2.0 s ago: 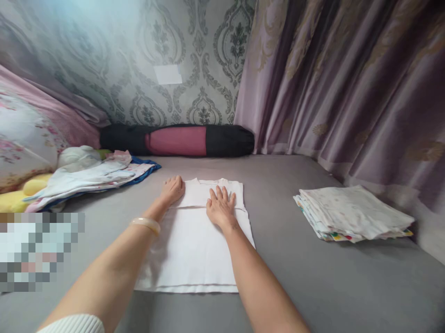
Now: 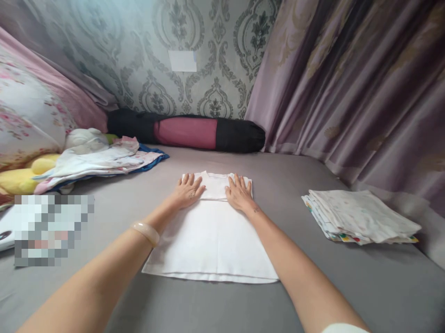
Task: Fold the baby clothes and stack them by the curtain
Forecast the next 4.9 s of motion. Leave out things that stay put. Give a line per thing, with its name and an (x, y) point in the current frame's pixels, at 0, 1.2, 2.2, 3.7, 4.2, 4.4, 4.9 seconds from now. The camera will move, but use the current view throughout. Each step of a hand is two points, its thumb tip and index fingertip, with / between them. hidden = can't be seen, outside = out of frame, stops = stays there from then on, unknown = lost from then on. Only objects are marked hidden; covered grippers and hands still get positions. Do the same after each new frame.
white baby shirt: (214, 223) (214, 223) (214, 223) (214, 209) (215, 220) (215, 230) (216, 230)
left hand: (204, 188)/(201, 178) (212, 202)/(213, 191) (174, 232)/(175, 213) (166, 216)/(167, 207) (147, 231)/(150, 230) (142, 250)/(146, 247) (156, 228)/(156, 227)
right hand: (227, 188)/(230, 178) (221, 203)/(219, 191) (258, 228)/(263, 233) (267, 217)/(266, 213) (283, 244)/(276, 239) (288, 259)/(279, 255) (278, 249)/(271, 247)

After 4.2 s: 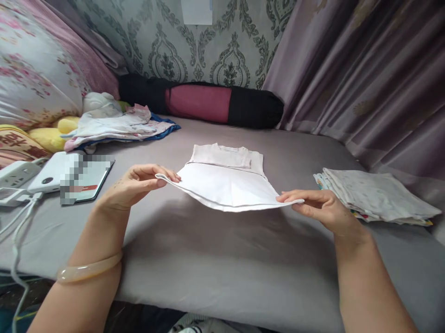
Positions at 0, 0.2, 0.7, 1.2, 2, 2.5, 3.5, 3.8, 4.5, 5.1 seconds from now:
white baby shirt: (228, 179) (227, 188) (228, 190) (227, 184) (228, 177) stops
left hand: (166, 182)/(168, 183) (163, 196)/(165, 197) (173, 182)/(173, 184) (194, 164)/(190, 167) (195, 156)/(196, 159) (194, 158)/(192, 155) (228, 174)/(226, 164) (228, 174)/(227, 165) (225, 173)/(221, 164) (219, 169)/(212, 162)
right hand: (292, 206)/(285, 203) (296, 219)/(286, 217) (286, 211)/(279, 211) (272, 179)/(268, 179) (267, 168)/(267, 171) (274, 170)/(270, 166) (231, 175)/(229, 164) (231, 176)/(228, 164) (231, 175)/(232, 164) (236, 174)/(239, 163)

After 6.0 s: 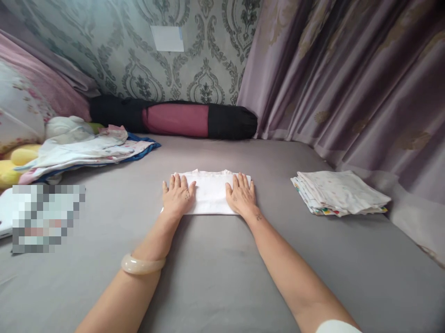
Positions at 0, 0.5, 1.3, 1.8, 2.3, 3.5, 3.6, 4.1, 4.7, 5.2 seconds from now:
left hand: (194, 183)/(184, 177) (186, 183)/(178, 175) (199, 185)/(193, 178) (191, 178)/(189, 176) (176, 182)/(177, 178) (146, 175)/(145, 172) (146, 175)/(145, 172) (146, 175)/(144, 173) (140, 174)/(139, 172) (131, 173)/(130, 171)
right hand: (228, 184)/(234, 176) (239, 181)/(247, 174) (228, 184)/(233, 175) (223, 184)/(227, 173) (218, 188)/(221, 178) (185, 187)/(191, 177) (185, 187)/(191, 177) (170, 189)/(177, 176) (161, 185)/(171, 174) (158, 192)/(167, 178)

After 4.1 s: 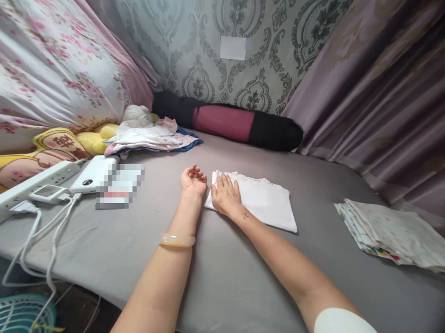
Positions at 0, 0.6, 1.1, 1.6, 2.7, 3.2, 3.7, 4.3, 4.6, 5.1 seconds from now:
left hand: (195, 168)/(195, 166) (191, 167)/(191, 164) (185, 164)/(185, 162) (201, 163)/(203, 162) (242, 192)/(243, 189) (241, 193)/(241, 187) (241, 194)/(240, 185) (238, 190)/(234, 183) (234, 187)/(228, 180) (231, 183)/(225, 179)
right hand: (213, 185)/(218, 175) (206, 180)/(213, 172) (203, 186)/(210, 175) (211, 189)/(215, 177) (249, 194)/(249, 183) (255, 195)/(256, 184) (260, 196)/(262, 185) (268, 194)/(274, 187) (272, 193)/(278, 187) (274, 194)/(280, 188)

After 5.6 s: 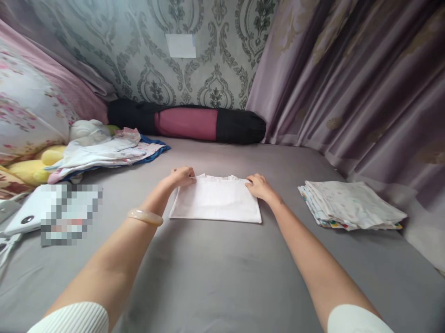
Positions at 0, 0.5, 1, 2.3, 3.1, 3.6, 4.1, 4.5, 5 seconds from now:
white baby shirt: (216, 198) (217, 196) (224, 164) (217, 192) stops
left hand: (194, 180)/(194, 179) (194, 180)/(193, 180) (187, 149)/(190, 147) (216, 187)/(216, 177) (216, 185)/(215, 178) (201, 180)/(197, 176) (195, 182)/(191, 175) (200, 181)/(197, 173) (203, 183)/(199, 178)
right hand: (247, 183)/(246, 180) (249, 182)/(247, 178) (264, 158)/(258, 155) (222, 189)/(221, 178) (226, 186)/(226, 177) (238, 183)/(244, 176) (243, 184)/(249, 177) (237, 182)/(242, 174) (235, 184)/(240, 176)

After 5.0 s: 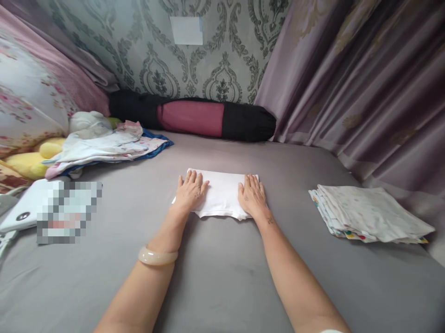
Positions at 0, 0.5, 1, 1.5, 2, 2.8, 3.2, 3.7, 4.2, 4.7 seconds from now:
left hand: (207, 183)/(202, 177) (216, 187)/(213, 177) (220, 189)/(221, 180) (204, 186)/(206, 180) (185, 185)/(186, 183) (161, 174)/(160, 174) (158, 175)/(158, 174) (159, 174)/(159, 174) (159, 173)/(158, 174) (179, 175)/(182, 172)
right hand: (241, 185)/(246, 177) (232, 187)/(236, 178) (228, 189)/(228, 178) (225, 188)/(227, 178) (212, 186)/(218, 176) (201, 184)/(206, 174) (188, 183)/(194, 172) (188, 182)/(193, 173) (178, 181)/(184, 173) (193, 180)/(195, 171)

